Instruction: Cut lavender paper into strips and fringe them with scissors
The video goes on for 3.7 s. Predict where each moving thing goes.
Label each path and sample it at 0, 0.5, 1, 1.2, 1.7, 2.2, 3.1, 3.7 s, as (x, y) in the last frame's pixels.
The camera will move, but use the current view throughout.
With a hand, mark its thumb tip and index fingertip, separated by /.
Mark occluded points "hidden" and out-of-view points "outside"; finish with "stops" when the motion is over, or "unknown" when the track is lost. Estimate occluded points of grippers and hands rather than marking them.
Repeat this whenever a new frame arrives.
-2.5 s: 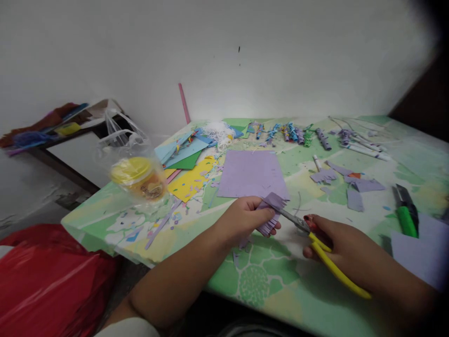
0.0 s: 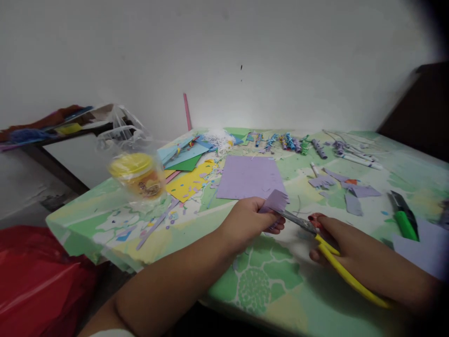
right hand: (308, 248)/(307, 234) (309, 247)/(310, 236) (311, 249)/(312, 235) (312, 249)/(314, 239) (311, 254)/(312, 242) (312, 254)/(313, 245) (312, 250)/(315, 240) (312, 251)/(319, 245)

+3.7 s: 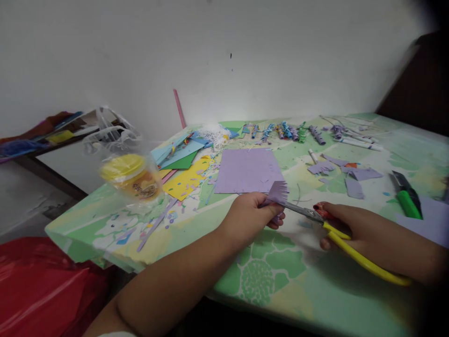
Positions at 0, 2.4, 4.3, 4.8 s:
scissors with yellow and red handles: (328, 227) hidden hidden (351, 202)
small lavender paper strip: (276, 196) (307, 220) (332, 248) (306, 216)
left hand: (283, 207)/(284, 213) (299, 230)/(296, 237) (332, 256)/(317, 256) (300, 217)/(292, 229)

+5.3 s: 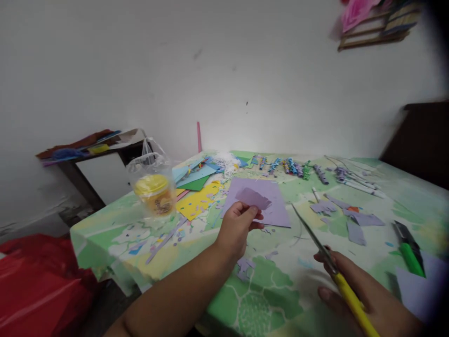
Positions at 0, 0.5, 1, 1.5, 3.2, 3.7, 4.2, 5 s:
scissors with yellow and red handles: (335, 271) (323, 265) (324, 274) stops
small lavender paper strip: (253, 199) (262, 206) (277, 221) (267, 214) (273, 220) stops
left hand: (260, 208)/(256, 210) (266, 214)/(263, 217) (278, 235)/(278, 235) (272, 225)/(271, 224) (278, 231)/(274, 232) (277, 233)/(275, 233) (273, 229)/(273, 231) (272, 223)/(270, 232)
right hand: (314, 279)/(312, 255) (307, 271)/(308, 249) (316, 290)/(306, 269) (315, 292)/(304, 265) (312, 285)/(308, 277) unknown

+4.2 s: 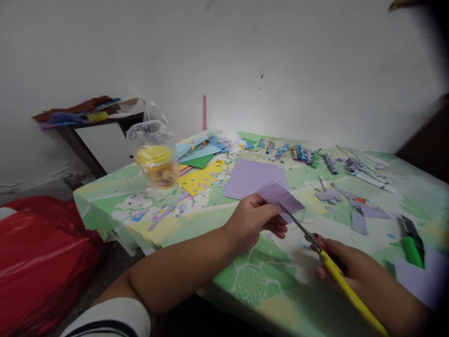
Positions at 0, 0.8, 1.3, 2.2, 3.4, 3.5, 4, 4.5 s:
small lavender paper strip: (281, 199) (282, 201) (290, 205) (291, 212) (293, 224) (293, 227) (291, 228) (282, 230)
left hand: (283, 210)/(282, 212) (283, 204)/(278, 213) (290, 212)/(283, 226) (289, 216)/(278, 232) (295, 228)/(289, 237) (296, 228)/(290, 237) (292, 229)/(284, 235) (285, 232)/(266, 230)

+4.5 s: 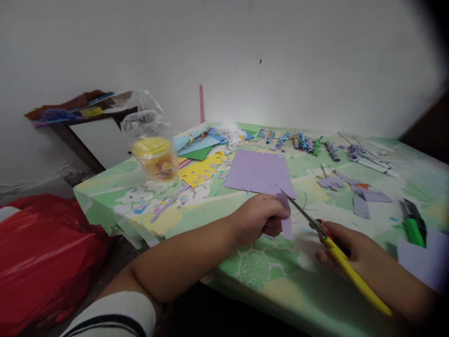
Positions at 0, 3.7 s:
small lavender paper strip: (285, 215) (222, 195)
left hand: (288, 217)/(269, 216) (228, 177)/(229, 170)

